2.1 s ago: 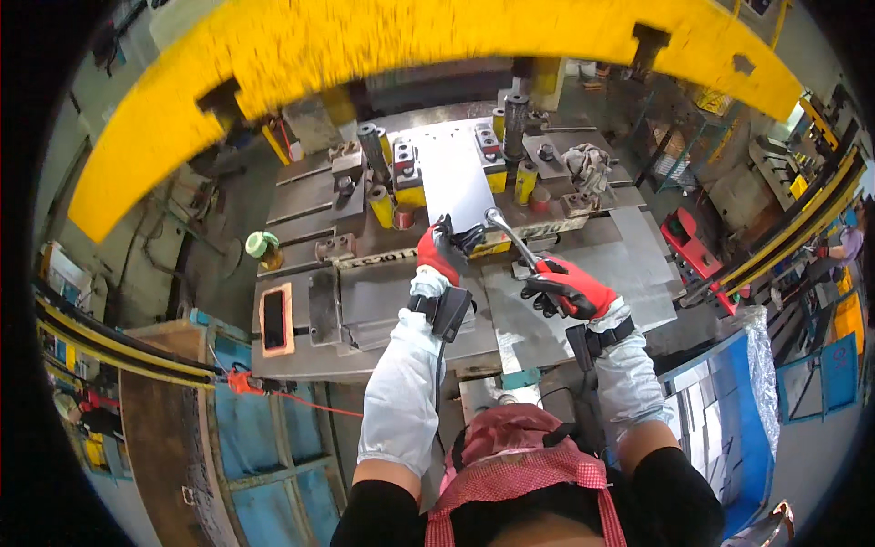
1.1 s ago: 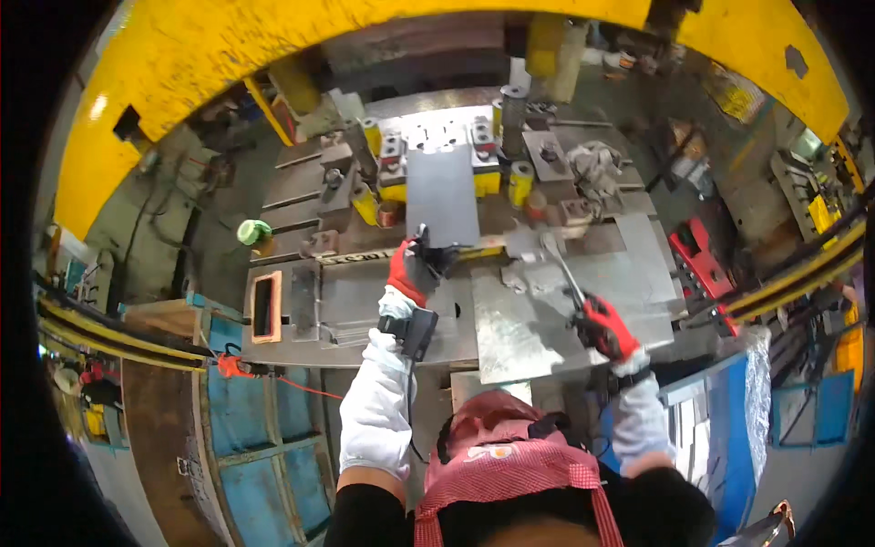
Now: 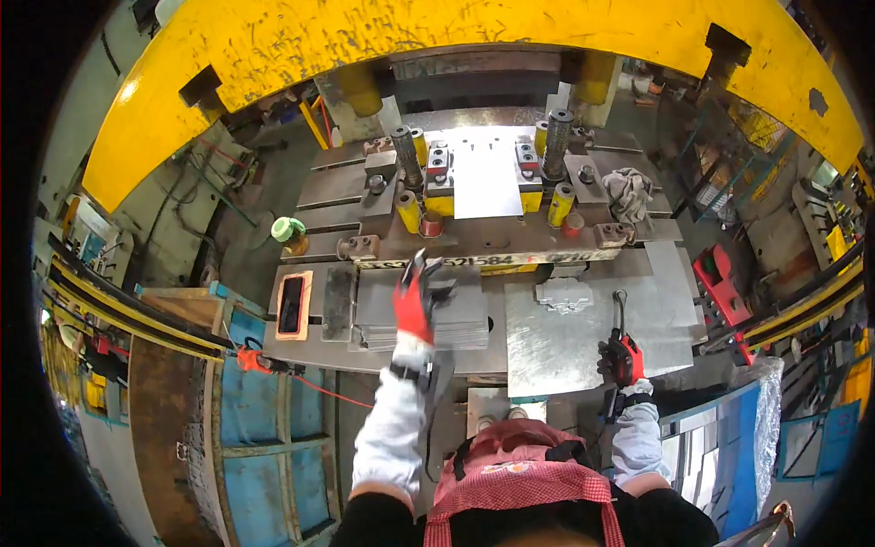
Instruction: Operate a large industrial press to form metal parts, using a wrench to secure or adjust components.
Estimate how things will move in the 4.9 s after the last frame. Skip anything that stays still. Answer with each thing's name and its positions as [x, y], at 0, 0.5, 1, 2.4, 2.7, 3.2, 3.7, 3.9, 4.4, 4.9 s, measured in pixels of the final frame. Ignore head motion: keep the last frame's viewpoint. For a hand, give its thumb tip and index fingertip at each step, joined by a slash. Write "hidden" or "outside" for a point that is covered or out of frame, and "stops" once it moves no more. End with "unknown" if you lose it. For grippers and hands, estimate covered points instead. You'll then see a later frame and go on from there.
long-handled metal wrench tool: [621, 319] [619, 318] [618, 317] [617, 316] [632, 312] [518, 165] [601, 300] [587, 314] [521, 323] [529, 204]
rectangular metal sheet: [485, 172] [485, 172] [485, 172] [485, 172] [485, 172] [485, 169] [452, 182] [437, 220] [486, 315] [491, 208]
left hand: [422, 268]/[431, 256] [397, 381]/[384, 360] [397, 381]/[385, 360] [393, 381]/[382, 362] [394, 377]/[381, 360] [484, 237]/[499, 233] [431, 247]/[427, 234] [391, 242]/[391, 234] [448, 264]/[454, 256] [450, 260]/[481, 257]
right hand: [615, 339]/[616, 341] [616, 335]/[612, 337] [616, 332]/[613, 337] [615, 335]/[612, 340] [623, 334]/[623, 328] [524, 181]/[523, 188] [615, 334]/[607, 316] [598, 341]/[592, 333] [562, 372]/[558, 322] [547, 243]/[534, 240]

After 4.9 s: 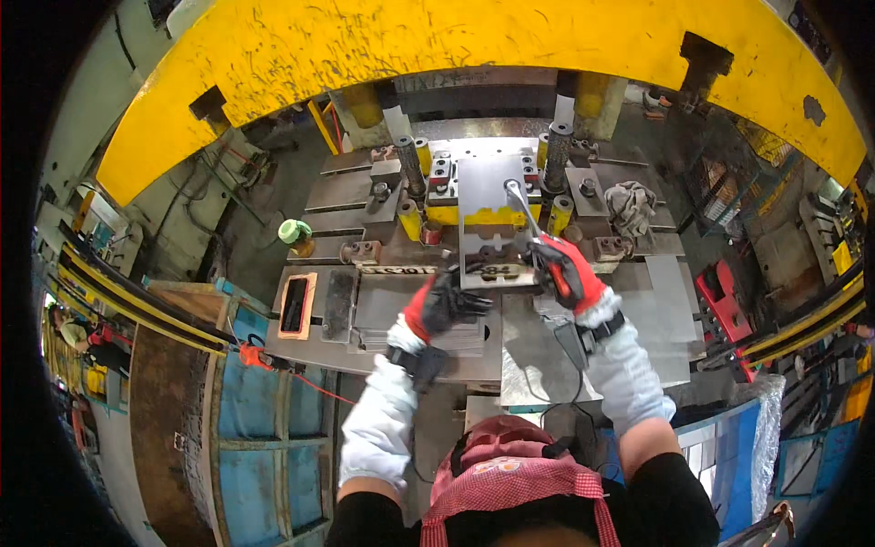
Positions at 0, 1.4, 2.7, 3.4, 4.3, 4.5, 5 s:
long-handled metal wrench tool: [528, 216] [649, 338] [650, 337] [648, 332] [582, 343] [599, 321] [500, 293]
rectangular metal sheet: [492, 219] [486, 205] hidden [489, 201] [355, 430] [187, 438] hidden
small stamped metal part: hidden hidden hidden hidden [544, 323] [562, 302] hidden
left hand: [449, 267]/[480, 266] [473, 247]/[496, 248] [473, 245]/[496, 246] [473, 246]/[492, 244] [313, 463]/[314, 452] [211, 443]/[214, 431] [388, 397]/[395, 388]
right hand: [544, 255]/[531, 252] [634, 352]/[633, 353] [632, 351]/[632, 352] [625, 352]/[632, 345] [602, 374]/[594, 351] [612, 351]/[603, 341] [526, 319]/[520, 311]

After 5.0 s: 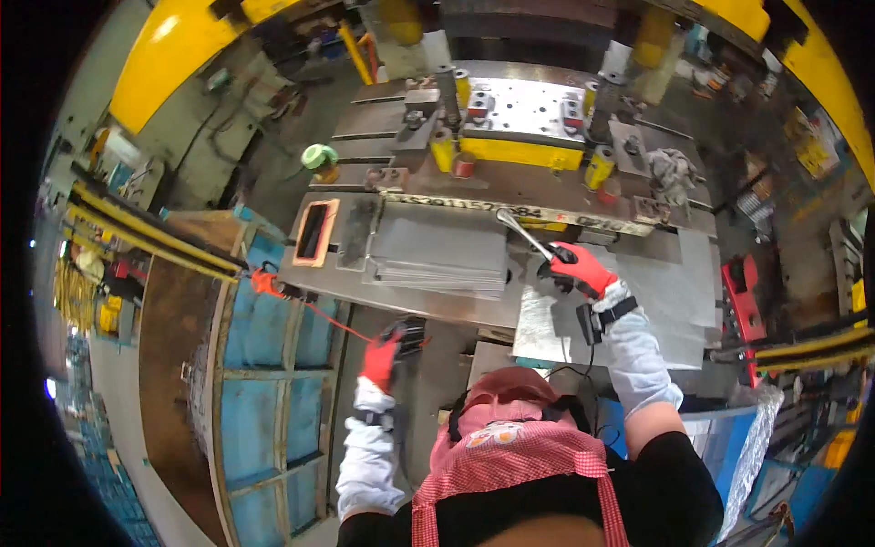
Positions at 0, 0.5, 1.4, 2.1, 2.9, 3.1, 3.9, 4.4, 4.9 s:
long-handled metal wrench tool: [529, 238] [515, 228] [577, 222] [570, 222] [567, 221] [569, 223] [570, 221] [569, 222] [559, 117]
rectangular metal sheet: [439, 238] [438, 235] [535, 146] [528, 147] [526, 146] [529, 145] [527, 154] [526, 147] [524, 154]
left hand: [399, 333]/[406, 325] [437, 258]/[453, 250] [506, 173]/[518, 166] [501, 178]/[520, 178] [509, 187]/[521, 182] [501, 180]/[518, 178] [499, 180]/[514, 175] [507, 186]/[526, 196] [502, 189]/[523, 195]
right hand: [552, 269]/[547, 260] [545, 265]/[540, 244] [596, 274]/[586, 267] [588, 268]/[581, 247] [586, 268]/[582, 262] [587, 269]/[582, 258] [588, 264]/[581, 255] [589, 271]/[577, 264] [572, 161]/[568, 150]

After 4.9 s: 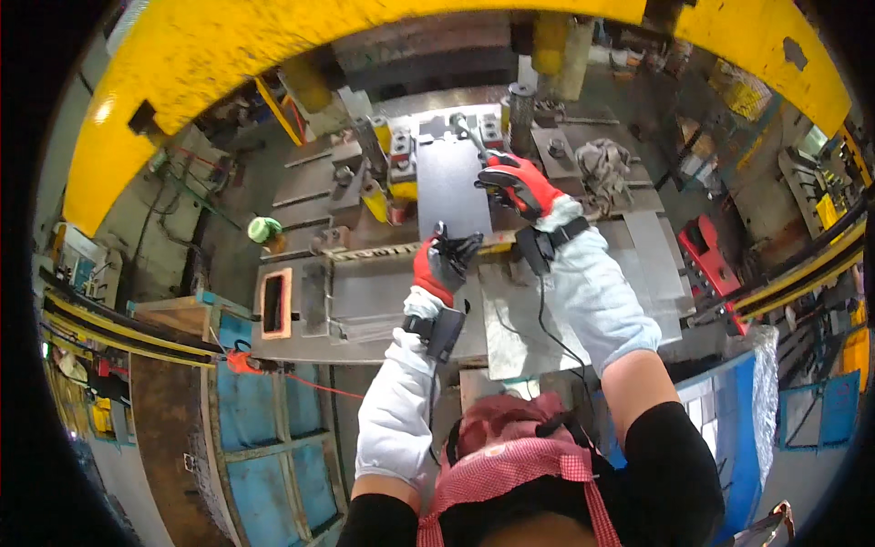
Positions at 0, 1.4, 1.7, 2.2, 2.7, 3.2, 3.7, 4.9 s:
long-handled metal wrench tool: [476, 142] [615, 292] [618, 289] [620, 290] [617, 289] [617, 289] [618, 292] [577, 284]
rectangular metal sheet: [453, 185] [454, 152] [454, 152] [454, 152] [454, 152] [454, 152] [454, 152] [397, 178]
left hand: [438, 224]/[461, 225] [349, 364]/[320, 357] [365, 375]/[349, 349] [363, 370]/[351, 348] [361, 371]/[351, 351] [360, 369]/[348, 347] [358, 369]/[348, 349] [370, 258]/[374, 241]
right hand: [498, 182]/[492, 172] [606, 316]/[607, 313] [608, 313]/[611, 304] [608, 313]/[612, 303] [605, 314]/[611, 302] [604, 313]/[609, 304] [599, 321]/[607, 310] [590, 321]/[583, 305]

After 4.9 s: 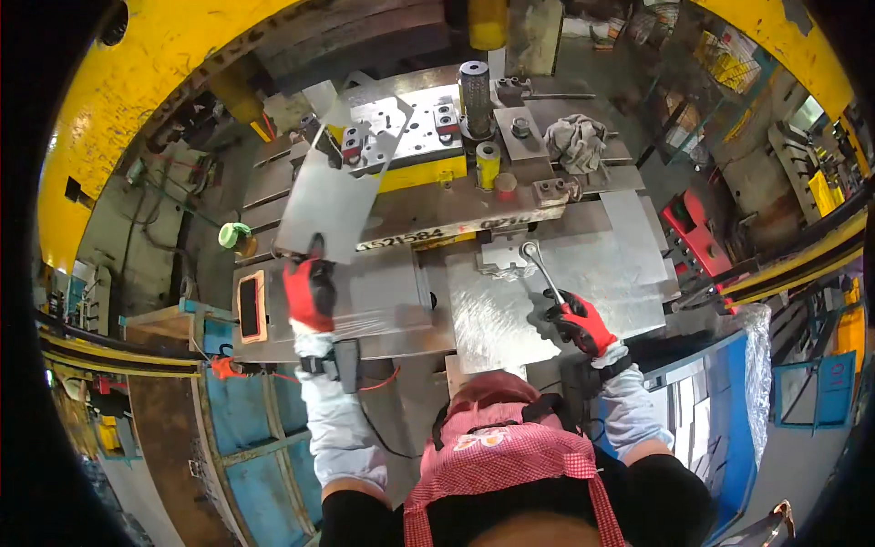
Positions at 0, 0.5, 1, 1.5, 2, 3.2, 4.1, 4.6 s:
long-handled metal wrench tool: [545, 275] [552, 263] [523, 266] [518, 316] [551, 266] [471, 299] [466, 174] [612, 283]
rectangular metal sheet: [344, 178] [381, 265] [387, 282] [369, 341] [375, 343] [425, 298] [401, 167] [405, 167]
small stamped metal part: [507, 253] [508, 256] [504, 262] [484, 292] [507, 256] stops
left hand: [323, 263]/[325, 246] [316, 248]/[315, 236] [335, 254]/[339, 236] [320, 323]/[324, 307] [329, 319]/[333, 302] [378, 227]/[390, 226] [389, 223]/[420, 216] [397, 220]/[424, 214]
right hand: [560, 314]/[553, 296] [562, 298]/[557, 280] [542, 313]/[537, 283] [532, 348]/[530, 325] [567, 294]/[559, 279] [497, 350]/[483, 313] [455, 189]/[453, 176] [595, 301]/[597, 300]

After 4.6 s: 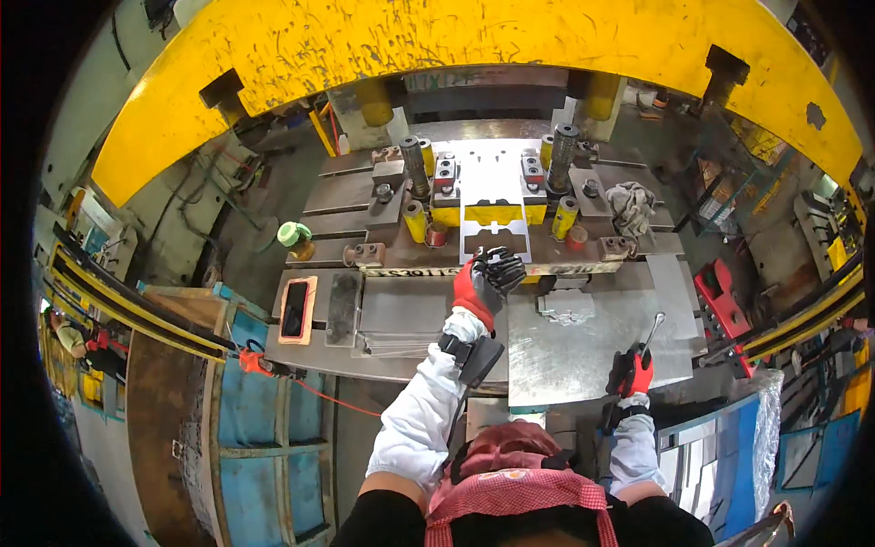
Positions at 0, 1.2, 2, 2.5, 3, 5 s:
long-handled metal wrench tool: [651, 335] [649, 333] [648, 333] [614, 286] [544, 293] [563, 329]
rectangular metal sheet: [492, 205] [492, 204] [492, 204] [494, 235] [438, 316] hidden
rectangular metal sheet: [409, 304] [409, 304] [409, 304] [409, 304] hidden [488, 248]
small stamped metal part: hidden hidden hidden hidden [501, 266] [573, 305]
left hand: [479, 251]/[504, 250] [477, 249]/[503, 247] [473, 249]/[498, 252] [472, 287]/[489, 277] [416, 397]/[418, 380] [470, 303]/[472, 288]
right hand: [635, 351]/[636, 350] [631, 349]/[636, 346] [629, 348]/[635, 345] [600, 326]/[613, 300] [566, 328]/[555, 314] [582, 379]/[571, 350]

